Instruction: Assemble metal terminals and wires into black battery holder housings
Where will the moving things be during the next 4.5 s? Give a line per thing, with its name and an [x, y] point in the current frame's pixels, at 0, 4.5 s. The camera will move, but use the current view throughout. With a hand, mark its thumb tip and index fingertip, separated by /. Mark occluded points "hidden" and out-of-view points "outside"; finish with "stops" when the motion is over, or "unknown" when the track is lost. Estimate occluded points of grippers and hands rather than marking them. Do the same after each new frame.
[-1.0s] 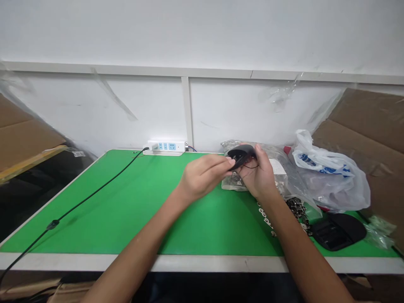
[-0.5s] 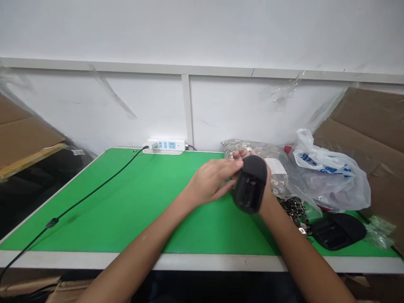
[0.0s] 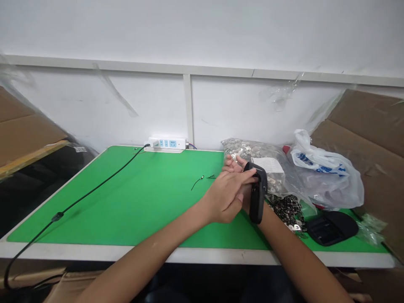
right hand: [235, 154]/[224, 159] [200, 184]/[202, 173]

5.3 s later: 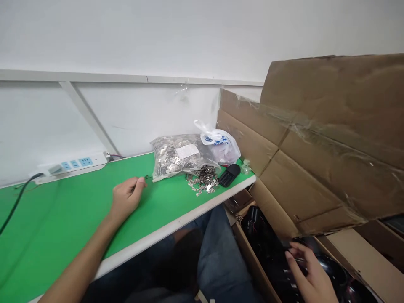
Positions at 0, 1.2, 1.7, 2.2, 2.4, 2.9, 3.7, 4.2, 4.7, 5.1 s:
black battery holder housing: hidden hidden hidden [236, 229] [156, 188] [139, 171] [139, 168] [136, 185] [144, 196] [141, 188]
left hand: [143, 180]/[143, 190] [154, 189]/[148, 201] [151, 187]/[144, 201] [140, 181]/[149, 186] [127, 179]/[155, 181] [127, 176]/[133, 181] [132, 177]/[135, 179] [131, 189]/[147, 203] [141, 190]/[144, 204] [137, 186]/[156, 195]

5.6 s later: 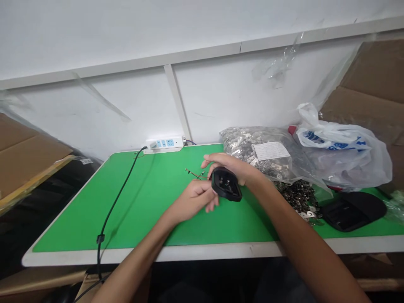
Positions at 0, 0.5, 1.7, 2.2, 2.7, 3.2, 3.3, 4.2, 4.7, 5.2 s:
black battery holder housing: [226, 183] [222, 197] [225, 191] [221, 188] [221, 183] [210, 178] [206, 168] [207, 149] [192, 148] [188, 146]
small metal terminal plate: hidden hidden hidden hidden hidden hidden hidden hidden [211, 146] [213, 189]
left hand: [222, 191]/[215, 210] [213, 192]/[223, 181] [216, 194]/[224, 181] [217, 193]/[222, 177] [205, 189]/[209, 166] [208, 180]/[213, 181] [203, 172]/[207, 171] [214, 164]/[214, 152] [200, 164]/[199, 148] [199, 161]/[200, 153]
right hand: [202, 155]/[205, 167] [201, 178]/[199, 184] [205, 187]/[206, 188] unknown

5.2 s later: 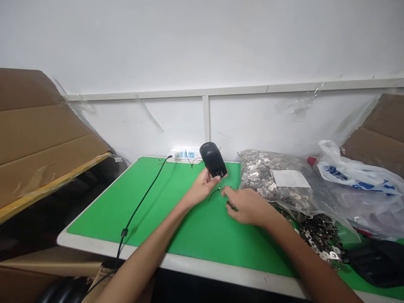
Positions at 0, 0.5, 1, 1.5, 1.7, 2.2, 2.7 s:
black battery holder housing: [213, 160] [222, 164] [226, 170] [230, 178] [230, 179] [229, 178] [229, 182]
left hand: [223, 176]/[222, 168] [225, 180]/[227, 173] [224, 175]/[223, 186] [224, 174]/[222, 194] stops
right hand: [230, 204]/[225, 198] [234, 183]/[234, 178] [227, 194]/[227, 185] [227, 194]/[223, 196] [226, 196]/[223, 196] [226, 196]/[222, 197] [241, 176]/[239, 164]

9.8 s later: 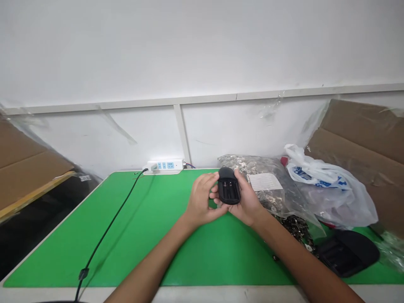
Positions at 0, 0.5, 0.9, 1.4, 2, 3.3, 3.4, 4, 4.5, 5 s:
black battery holder housing: [229, 186] [226, 187] [219, 187] [229, 196] [235, 200] [220, 190] [220, 191] [225, 188] [231, 183] [193, 159]
left hand: [228, 201]/[220, 176] [215, 191]/[222, 177] [213, 190]/[217, 178] [220, 194]/[222, 184] [223, 201]/[228, 186] [212, 192]/[217, 181] [212, 192]/[216, 181] [216, 193]/[221, 177] [213, 182]/[214, 178] [197, 169]/[197, 172]
right hand: [233, 170]/[214, 179] [228, 176]/[210, 186] [231, 171]/[210, 192] [234, 172]/[219, 175] [228, 182]/[223, 188] [221, 173]/[214, 185] [221, 173]/[214, 185] [224, 171]/[215, 189] [239, 167]/[235, 167] [212, 201]/[220, 191]

